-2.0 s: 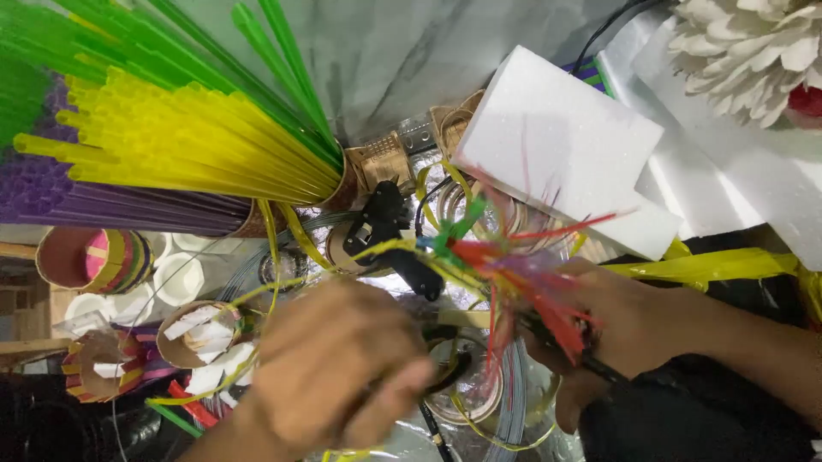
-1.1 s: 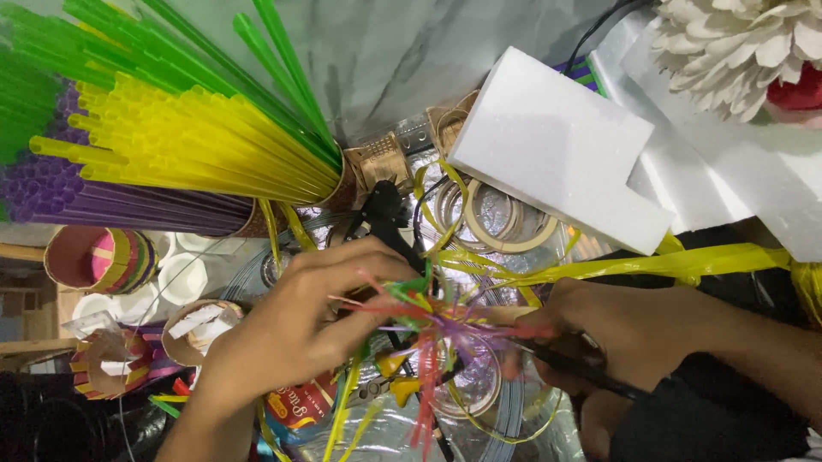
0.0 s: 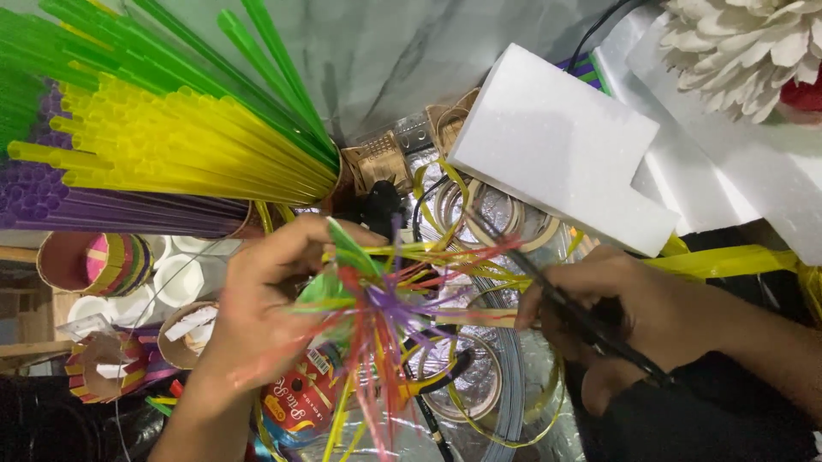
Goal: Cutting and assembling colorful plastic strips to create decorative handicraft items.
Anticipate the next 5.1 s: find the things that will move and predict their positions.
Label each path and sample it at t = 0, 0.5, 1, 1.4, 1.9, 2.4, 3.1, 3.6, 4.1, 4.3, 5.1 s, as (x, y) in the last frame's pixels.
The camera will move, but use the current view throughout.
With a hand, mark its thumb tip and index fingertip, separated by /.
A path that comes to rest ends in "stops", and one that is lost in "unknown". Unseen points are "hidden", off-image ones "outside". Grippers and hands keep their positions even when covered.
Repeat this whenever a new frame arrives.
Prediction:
multicolored plastic strip flower: (370, 295) (383, 233) (384, 239) (410, 252) (426, 257) (422, 258) (381, 229) (343, 323) (373, 343) (376, 338) (383, 295)
black scissors: (555, 298) (556, 282) (550, 283) (544, 246) (525, 236) (539, 229) (556, 247) (547, 345) (536, 349) stops
left hand: (373, 295)/(373, 251) (391, 272)/(405, 316) (380, 264)/(375, 324) (401, 277)/(399, 327) (422, 283)/(432, 333) (431, 284)/(437, 312) (405, 277)/(424, 278) (323, 340)/(356, 255) (368, 278)/(393, 275) (367, 277)/(395, 273) (387, 288)/(391, 273)
right hand: (588, 412)/(523, 333) (547, 384)/(517, 320) (548, 385)/(516, 321) (510, 328)/(505, 281) (477, 308)/(499, 319) (487, 304)/(488, 256) (495, 313)/(505, 277) (570, 449)/(519, 383) (545, 436)/(514, 386) (551, 435)/(512, 383) (555, 431)/(515, 378)

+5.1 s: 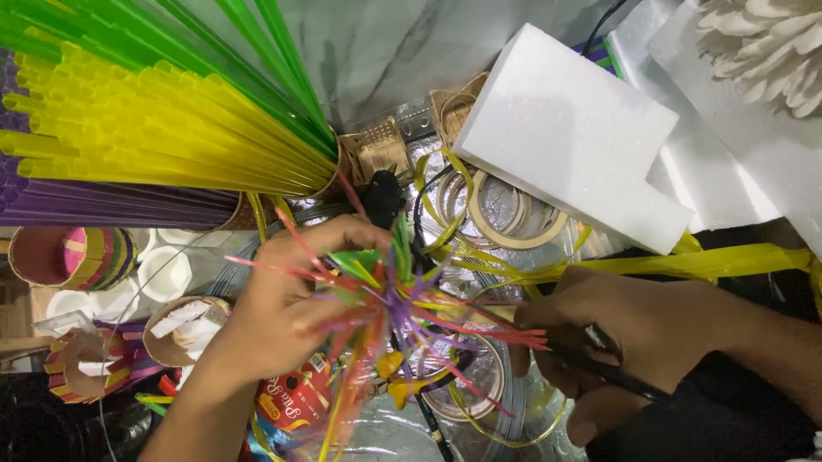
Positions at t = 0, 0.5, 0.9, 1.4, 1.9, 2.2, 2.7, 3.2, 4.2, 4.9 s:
multicolored plastic strip flower: (387, 295) (382, 285) (369, 274) (390, 290) (413, 295) (413, 289) (397, 281) (414, 250) (410, 292) (414, 295)
black scissors: (550, 348) (551, 348) (550, 320) (569, 347) (554, 347) (551, 343) (561, 343) (555, 342) stops
left hand: (391, 287)/(396, 271) (366, 283)/(386, 253) (351, 264)/(361, 234) (342, 287)/(388, 249) (396, 271)/(413, 256) (384, 270)/(410, 256) (364, 267)/(381, 267) (388, 267)/(409, 252) (364, 271)/(403, 257) (386, 264)/(406, 264)
right hand: (572, 442)/(524, 381) (592, 446)/(530, 383) (603, 438)/(554, 373) (622, 450)/(565, 395) (596, 444)/(546, 391) (595, 444)/(546, 387) (603, 447)/(570, 388) (598, 435)/(551, 385) (593, 448)/(536, 399) (584, 439)/(538, 393)

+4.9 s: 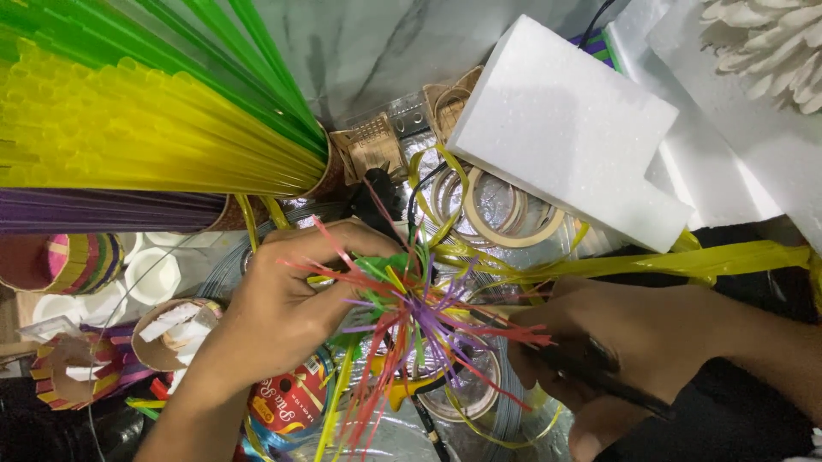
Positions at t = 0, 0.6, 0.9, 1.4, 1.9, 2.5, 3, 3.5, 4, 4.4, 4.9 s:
multicolored plastic strip flower: (406, 299) (405, 309) (403, 312) (406, 305) (404, 302) (401, 318) (403, 320) (401, 320) (391, 322) stops
left hand: (376, 267)/(398, 266) (385, 259)/(410, 267) (389, 267)/(408, 266) (369, 271)/(406, 265) (382, 268)/(406, 266) (393, 265)/(409, 271) (391, 263)/(411, 272) (380, 262)/(411, 270) (373, 274)/(408, 274) (388, 272)/(402, 269) (378, 268)/(402, 269)
right hand: (581, 449)/(534, 397) (564, 449)/(533, 382) (549, 454)/(538, 384) (549, 449)/(538, 387) (568, 448)/(553, 388) (567, 459)/(560, 388) (561, 445)/(524, 402) (560, 453)/(545, 392) (569, 451)/(544, 384) (566, 459)/(547, 381) (559, 461)/(564, 377)

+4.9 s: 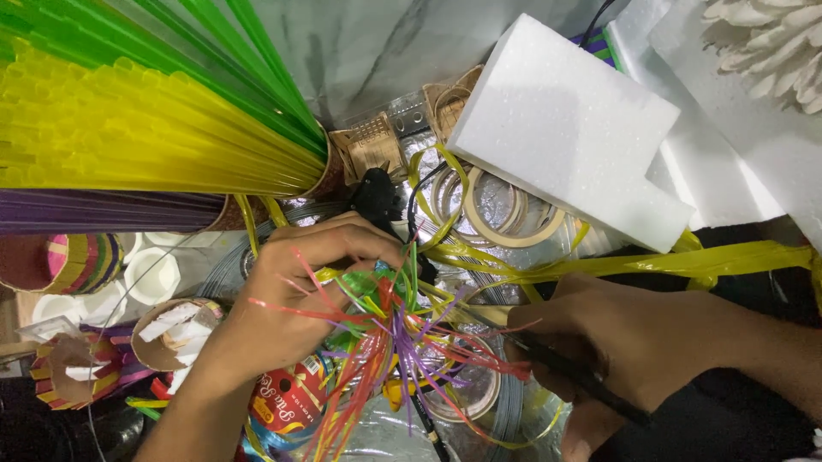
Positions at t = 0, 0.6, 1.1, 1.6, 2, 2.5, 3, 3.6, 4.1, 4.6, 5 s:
multicolored plastic strip flower: (388, 320) (387, 319) (385, 323) (383, 320) (385, 321) (387, 320) (387, 321) (397, 326) (403, 330) (397, 316) (394, 313)
right hand: (560, 461)/(565, 377) (540, 451)/(548, 380) (546, 449)/(551, 379) (558, 445)/(543, 377) (548, 438)/(542, 374) (541, 453)/(541, 373) (568, 449)/(537, 381) (560, 455)/(542, 374) (539, 450)/(552, 379) (564, 432)/(535, 379) (557, 443)/(525, 375)

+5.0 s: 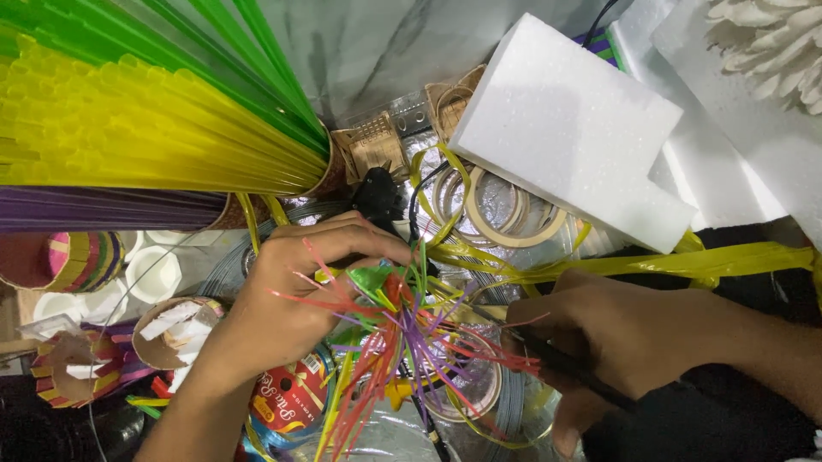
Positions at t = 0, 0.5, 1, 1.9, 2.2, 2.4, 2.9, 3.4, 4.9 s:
multicolored plastic strip flower: (396, 313) (395, 314) (396, 316) (346, 347) (319, 349) (318, 357) (342, 376) (381, 375) (392, 369)
black scissors: (532, 344) (531, 343) (531, 343) (539, 349) (539, 340) (551, 338) (586, 340) (571, 335) (565, 342)
left hand: (384, 258)/(410, 261) (386, 258)/(411, 262) (371, 257)/(409, 263) (307, 317)/(382, 292) (344, 298)/(370, 286) (346, 278)/(360, 304) (351, 270)/(380, 318) (384, 290)/(409, 319) (394, 286)/(421, 314)
right hand: (558, 443)/(526, 376) (557, 442)/(541, 374) (550, 434)/(541, 370) (605, 454)/(540, 394) (567, 460)/(532, 369) (614, 390)/(550, 345) (597, 420)/(591, 342) (578, 406)/(565, 319) (616, 446)/(535, 368)

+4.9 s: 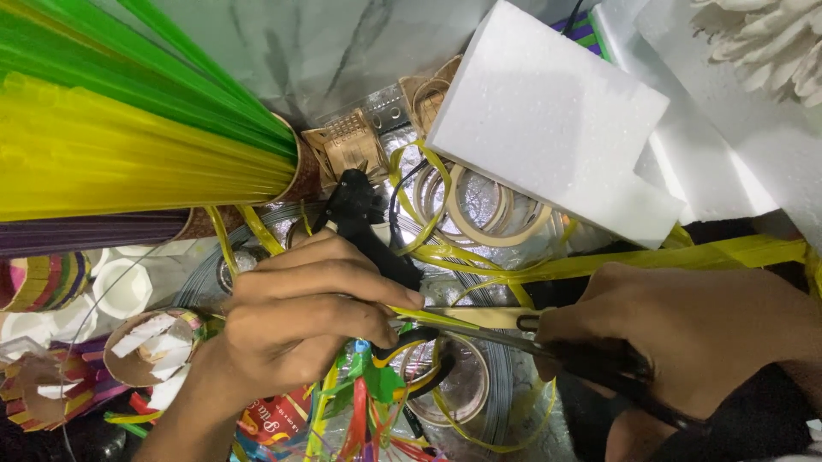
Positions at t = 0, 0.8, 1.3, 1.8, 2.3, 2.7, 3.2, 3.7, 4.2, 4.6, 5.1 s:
left hand: (359, 310)/(394, 334) (361, 301)/(395, 335) (362, 309)/(396, 333) (365, 300)/(403, 337) (365, 303)/(399, 335) (360, 304)/(398, 332) (358, 295)/(396, 332) (361, 292)/(397, 334) (364, 293)/(398, 332) (370, 308)/(405, 336) (370, 305)/(405, 333)
right hand: outside/(520, 377) outside/(569, 387) outside/(567, 384) outside/(529, 395) outside/(567, 384) outside/(571, 382) outside/(539, 379) (609, 461)/(549, 378) outside/(545, 378) outside/(500, 370) outside/(505, 374)

